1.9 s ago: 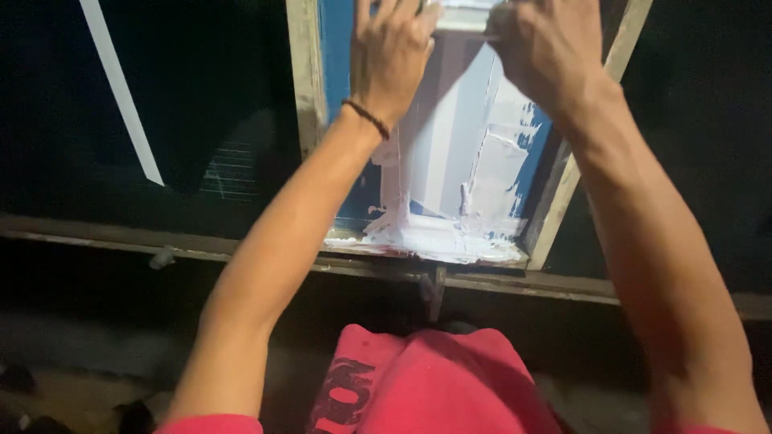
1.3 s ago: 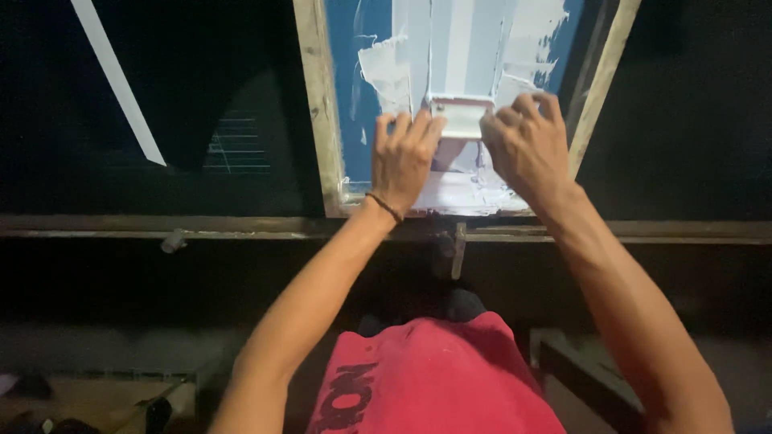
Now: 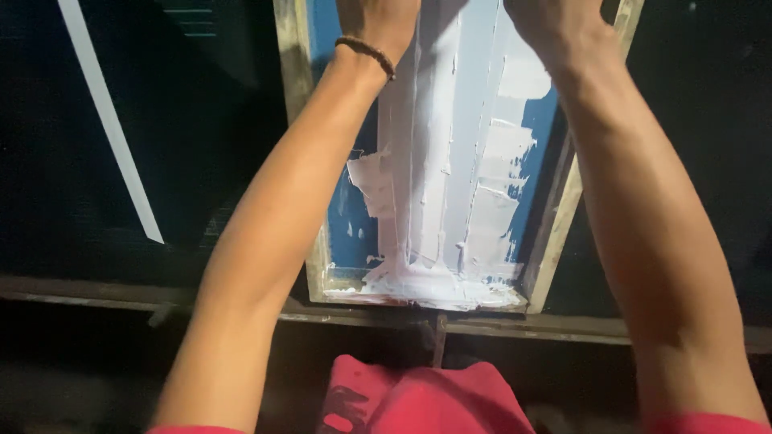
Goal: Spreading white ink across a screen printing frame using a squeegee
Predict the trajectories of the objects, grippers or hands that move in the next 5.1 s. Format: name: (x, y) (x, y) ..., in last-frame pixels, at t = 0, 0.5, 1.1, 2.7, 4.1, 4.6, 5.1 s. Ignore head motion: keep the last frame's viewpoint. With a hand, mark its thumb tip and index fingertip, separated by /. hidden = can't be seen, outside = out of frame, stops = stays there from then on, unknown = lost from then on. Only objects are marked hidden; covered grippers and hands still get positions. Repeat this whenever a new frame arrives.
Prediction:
metal squeegee with red blade: (454, 122) (450, 69) (454, 262) (468, 69) (437, 280) (439, 306) (449, 297)

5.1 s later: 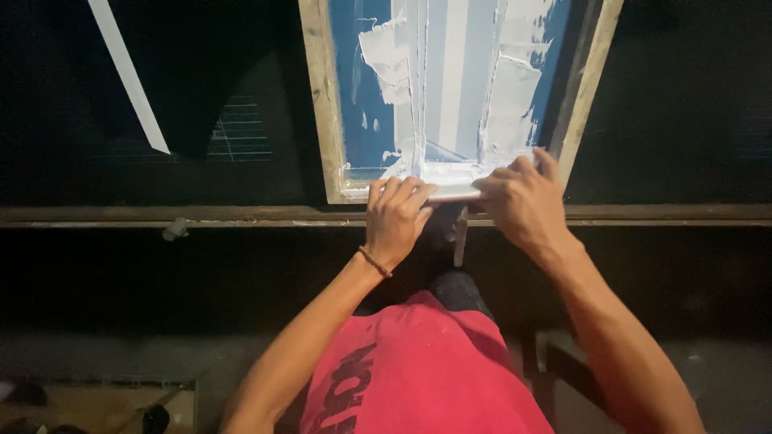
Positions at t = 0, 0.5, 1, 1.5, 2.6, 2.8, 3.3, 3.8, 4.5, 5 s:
metal squeegee with red blade: (452, 187) (506, 153) (542, 124) (538, 126) (563, 123) (567, 122) (564, 128) (565, 125) (566, 129) (562, 123)
wooden screen printing frame with blue mesh: (454, 70) (454, 70) (441, 15) (447, 15) (461, 11) (464, 11) (466, 19) (468, 18) (468, 25) (452, 33)
left hand: (430, 208)/(434, 187) (392, 177)/(391, 156) (327, 160)/(297, 139) (328, 161)/(304, 141) (333, 149)/(303, 133) (330, 151)/(303, 130) (329, 147)/(305, 121) (329, 145)/(305, 119) (326, 138)/(304, 116) (328, 151)/(305, 128)
right hand: (480, 192)/(480, 187) (523, 169)/(522, 152) (552, 148)/(556, 137) (547, 141)/(554, 126) (572, 127)/(568, 135) (578, 124)/(574, 138) (575, 130)/(573, 147) (579, 127)/(575, 151) (589, 139)/(590, 125) (579, 128)/(581, 126)

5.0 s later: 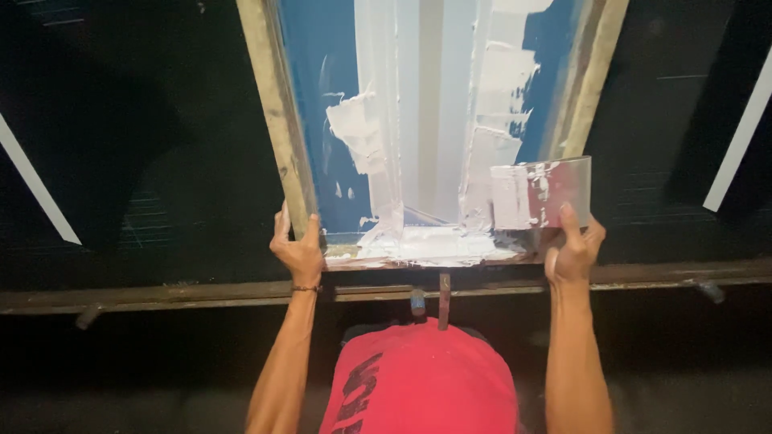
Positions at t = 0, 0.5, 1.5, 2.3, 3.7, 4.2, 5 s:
metal squeegee with red blade: (540, 194) (535, 197) (533, 184) (533, 164) (445, 220) (444, 232) (443, 220)
left hand: (314, 216)/(291, 196) (313, 217)/(291, 199) (311, 191)/(276, 169) (308, 171)/(279, 151) (417, 224)/(417, 201) (417, 234)/(414, 224) (414, 221)/(411, 210)
right hand: (557, 199)/(559, 198) (556, 208)/(555, 201) (554, 181)/(552, 187) (560, 169)/(555, 173) (461, 229)/(456, 217) (461, 233)/(454, 222) (460, 217)/(452, 208)

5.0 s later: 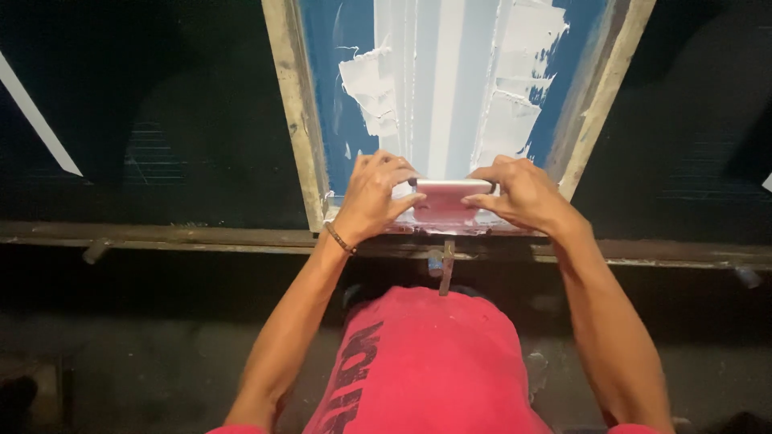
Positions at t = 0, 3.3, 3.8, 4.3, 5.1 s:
metal squeegee with red blade: (452, 199) hidden outside (453, 158) (481, 78)
left hand: (422, 198)/(420, 186) outside outside (440, 170)/(436, 172) (468, 82)/(463, 84)

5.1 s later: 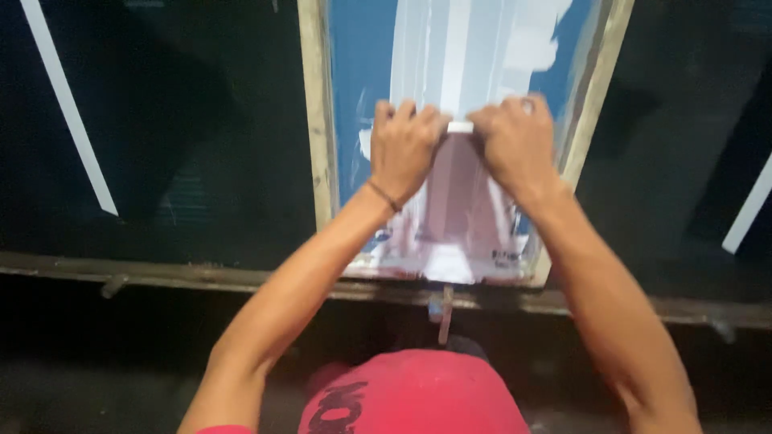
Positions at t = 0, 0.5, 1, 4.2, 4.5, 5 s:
metal squeegee with red blade: (460, 127) (462, 89) (466, 47) hidden (488, 123) (468, 206)
left hand: (448, 128)/(444, 130) outside (472, 47)/(456, 37) unknown
right hand: (477, 119)/(471, 128) outside (476, 45)/(489, 51) unknown

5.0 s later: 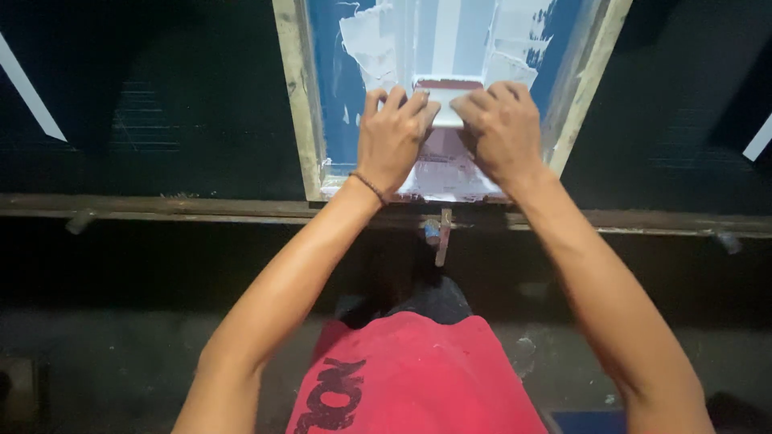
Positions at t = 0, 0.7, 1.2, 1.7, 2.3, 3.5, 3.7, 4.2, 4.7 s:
metal squeegee with red blade: (448, 104) (435, 186) (519, 150) (548, 144) (562, 138) (553, 147) stops
wooden screen printing frame with blue mesh: (443, 66) (443, 66) (443, 66) (447, 3) outside (440, 3) (439, 1) (437, 7) (438, 11)
left hand: (431, 112)/(430, 115) (420, 203)/(426, 187) (335, 159)/(326, 135) (315, 153)/(288, 133) (313, 150)/(288, 126) (292, 143)/(270, 125) (292, 140)/(268, 119) (300, 145)/(271, 120) (295, 147)/(271, 124)
right hand: (462, 117)/(456, 109) (448, 205)/(443, 189) (530, 162)/(537, 156) (555, 149)/(551, 157) (564, 142)/(561, 168) (572, 152)/(572, 141) (572, 153)/(572, 142) (569, 153)/(567, 143) (573, 150)/(571, 138)

